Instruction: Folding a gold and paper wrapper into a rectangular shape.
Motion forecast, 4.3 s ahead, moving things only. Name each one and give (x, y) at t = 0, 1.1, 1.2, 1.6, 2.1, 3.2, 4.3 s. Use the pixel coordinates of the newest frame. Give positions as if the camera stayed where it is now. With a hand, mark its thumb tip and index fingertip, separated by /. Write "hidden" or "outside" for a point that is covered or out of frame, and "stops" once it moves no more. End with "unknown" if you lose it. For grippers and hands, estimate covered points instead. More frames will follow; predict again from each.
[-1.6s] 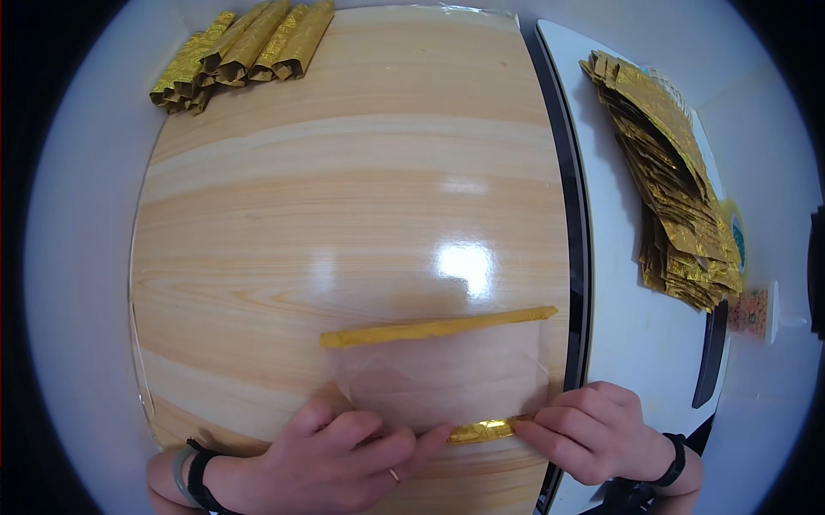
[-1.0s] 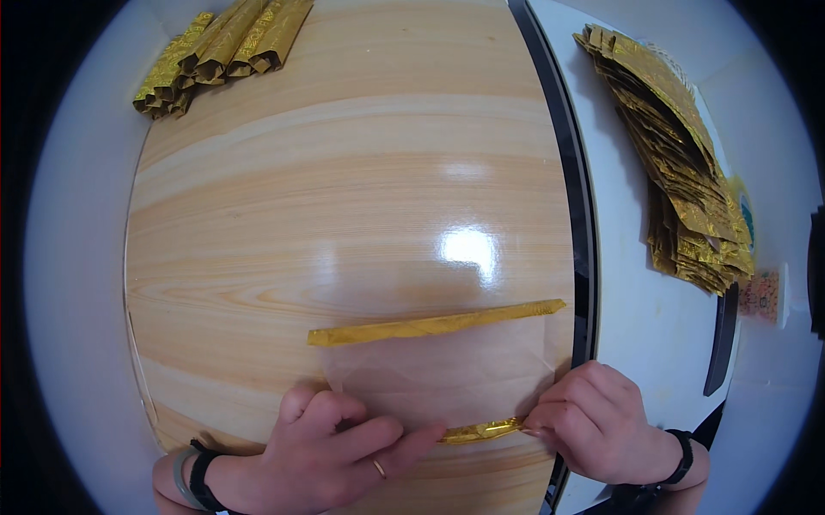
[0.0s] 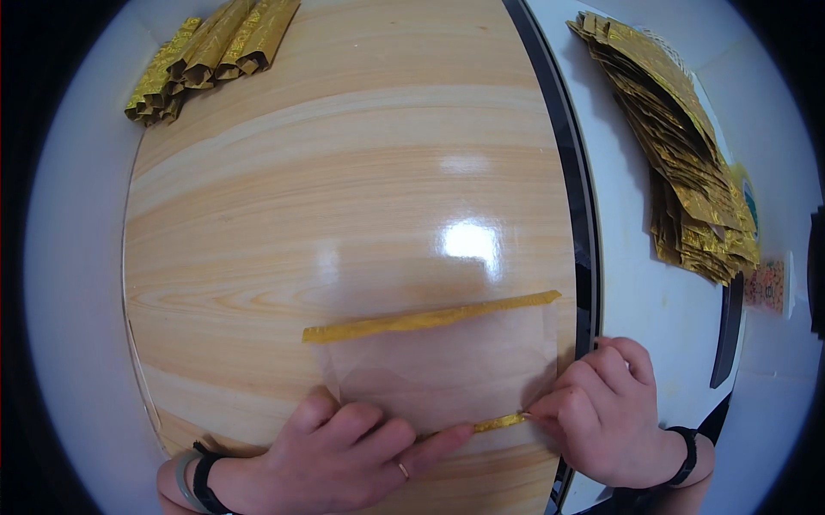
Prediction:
gold foil paper sheet: (438, 367) (436, 366) (436, 366) (436, 360) (396, 318) (365, 317) (381, 313)
left hand: (389, 443)/(456, 433) (376, 443)/(448, 428) (377, 443)/(449, 427) (389, 442)/(457, 413) (376, 419)/(432, 372) (372, 471)/(359, 429) (374, 465)/(378, 428)
right hand: (546, 410)/(546, 404) (518, 464)/(533, 405) (516, 468)/(537, 403) (480, 490)/(498, 406) (519, 457)/(536, 324) (499, 447)/(462, 332) (521, 328)/(521, 298)

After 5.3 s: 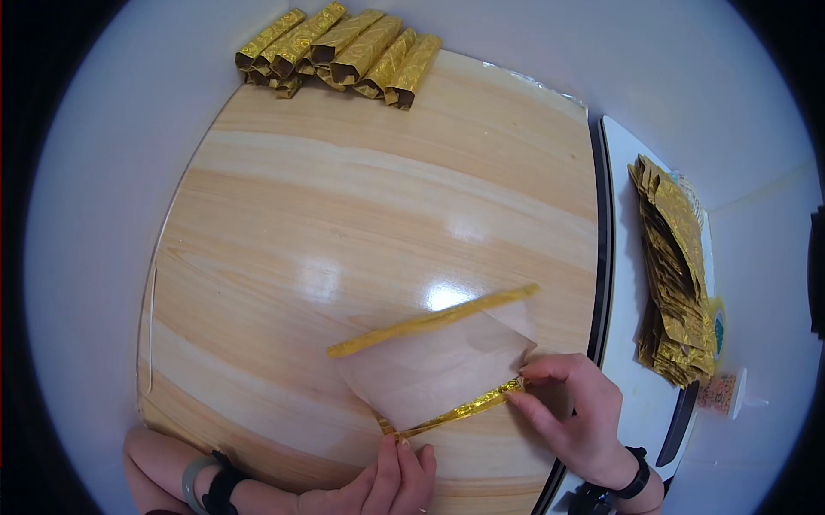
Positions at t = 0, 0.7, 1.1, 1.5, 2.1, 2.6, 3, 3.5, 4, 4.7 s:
gold foil paper sheet: (438, 367) (440, 365) (433, 367) (435, 363) (432, 359) (430, 358) (430, 362) (442, 404) (442, 408) (449, 417)
left hand: (419, 491)/(418, 449) (404, 479)/(417, 449) (418, 480)/(431, 443) (404, 465)/(439, 432) (406, 458)/(441, 428) (402, 460)/(441, 429) (404, 460)/(448, 440) (413, 372)/(459, 333) (436, 328)/(450, 314) (427, 350)/(416, 334)
right hand: (521, 391)/(535, 370) (529, 397)/(520, 379) (534, 395)/(511, 377) (528, 394)/(511, 373) (523, 378)/(528, 353) (520, 372)/(540, 325) (519, 372)/(528, 320) (514, 370)/(506, 320) (513, 368)/(501, 332) (512, 373)/(499, 345)

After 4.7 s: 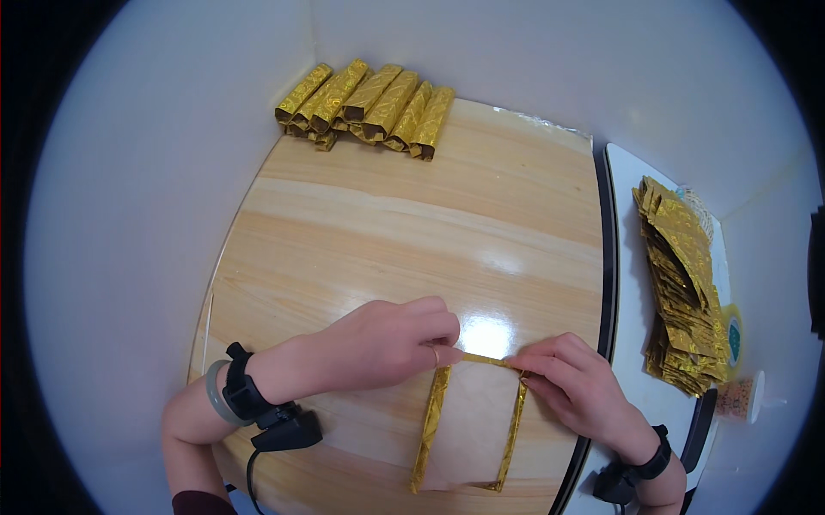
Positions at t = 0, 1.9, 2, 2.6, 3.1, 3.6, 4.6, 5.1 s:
gold foil paper sheet: (470, 422) (499, 438) (500, 437) (489, 403) stops
left hand: (452, 364)/(442, 351) (437, 409)/(486, 388) (435, 411)/(482, 388) (414, 423)/(425, 364) (416, 429)/(413, 403) (406, 435)/(406, 432) (418, 454)/(408, 428) (416, 446)/(408, 420)
right hand: (528, 385)/(514, 359) (522, 401)/(546, 311) (528, 399)/(550, 316) (554, 462)/(577, 434) (530, 463)/(543, 437) (534, 453)/(543, 443) (542, 446)/(543, 433) (540, 443)/(547, 426)

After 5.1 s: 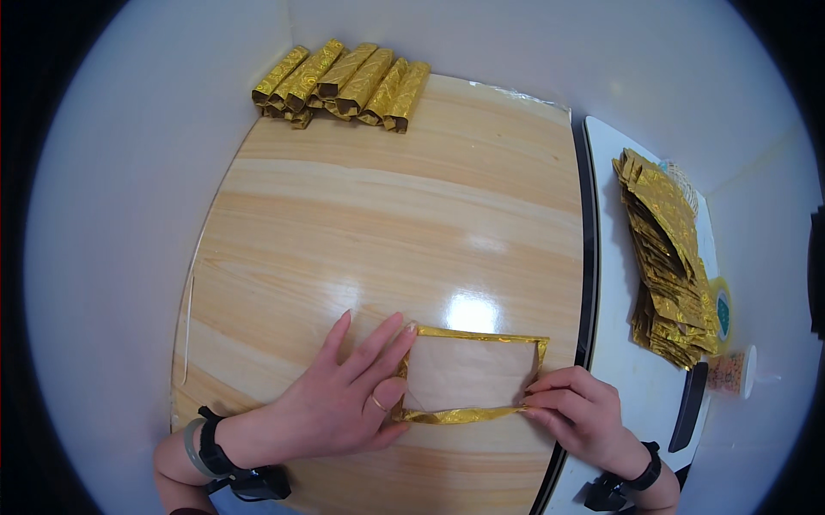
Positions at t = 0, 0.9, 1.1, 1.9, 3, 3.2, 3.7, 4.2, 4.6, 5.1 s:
gold foil paper sheet: (473, 375) (471, 363) (475, 363) (473, 352) (489, 377) (500, 389) (504, 391) (508, 385) (506, 402) (486, 438)
left hand: (399, 422)/(388, 394) (399, 390)/(411, 372) (406, 368)/(419, 348) (406, 339)/(410, 328) (391, 357)/(396, 364) (390, 362)/(397, 367) (399, 376)/(424, 384) (394, 376)/(439, 384) (403, 388)/(438, 385) (441, 450)/(473, 421)
right hand: (526, 417)/(532, 398) (534, 393)/(545, 381) (542, 381)/(551, 372) (536, 341)/(540, 332) (563, 372)/(557, 355) (574, 393)/(573, 370) (587, 387)/(583, 371) (584, 392)/(588, 367) (585, 393)/(593, 381) (549, 431)/(559, 421)

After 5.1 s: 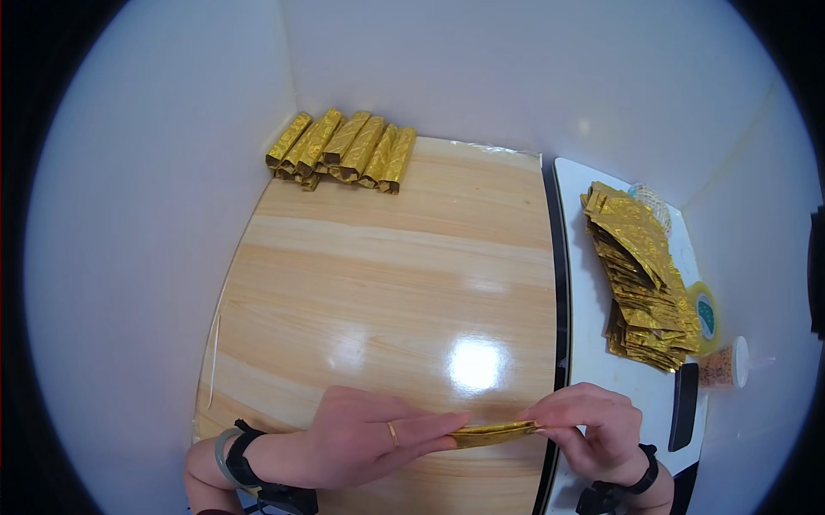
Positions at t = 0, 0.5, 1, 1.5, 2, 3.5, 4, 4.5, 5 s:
gold foil paper sheet: (474, 435) (481, 439) (483, 414) (500, 413) (493, 394) (462, 383) stops
left hand: (439, 450)/(462, 421) (435, 447)/(454, 430) (425, 433)/(442, 407) (426, 435)/(434, 421) (416, 405)/(431, 382) (399, 397)/(405, 383) (410, 387)/(433, 387) (436, 371)/(487, 355) (434, 386)/(498, 358)
right hand: (529, 428)/(532, 415) (520, 442)/(525, 421) (562, 401)/(563, 394) (599, 396)/(602, 387) (571, 367)/(570, 356) (508, 347)/(503, 342) (505, 348)/(508, 341) (507, 347)/(513, 339) (485, 411)/(476, 386)

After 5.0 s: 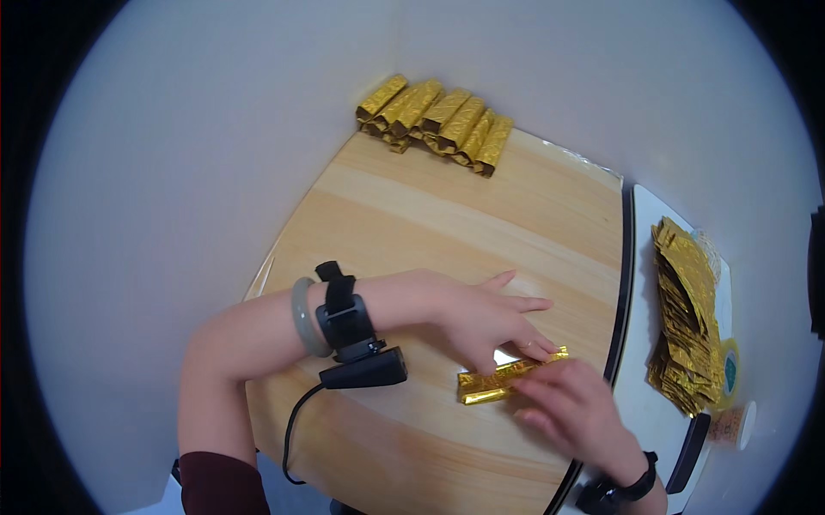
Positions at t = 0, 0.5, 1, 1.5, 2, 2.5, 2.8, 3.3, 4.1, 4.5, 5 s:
gold foil paper sheet: (513, 376) (520, 379) (520, 380) (523, 380) (522, 380) (519, 382) (516, 381) (522, 379) (532, 403) (535, 399) (552, 368)
left hand: (481, 376)/(547, 361) (463, 392)/(553, 362) (455, 386)/(554, 362) unknown
right hand: (527, 411)/(528, 384) (498, 447)/(488, 405) (493, 462)/(479, 408) (484, 488)/(469, 416) (511, 492)/(509, 396) (534, 466)/(570, 374) (573, 383)/(585, 345) (563, 383)/(576, 372) (569, 407)/(584, 396) (569, 414)/(583, 400) (620, 374)/(621, 368)

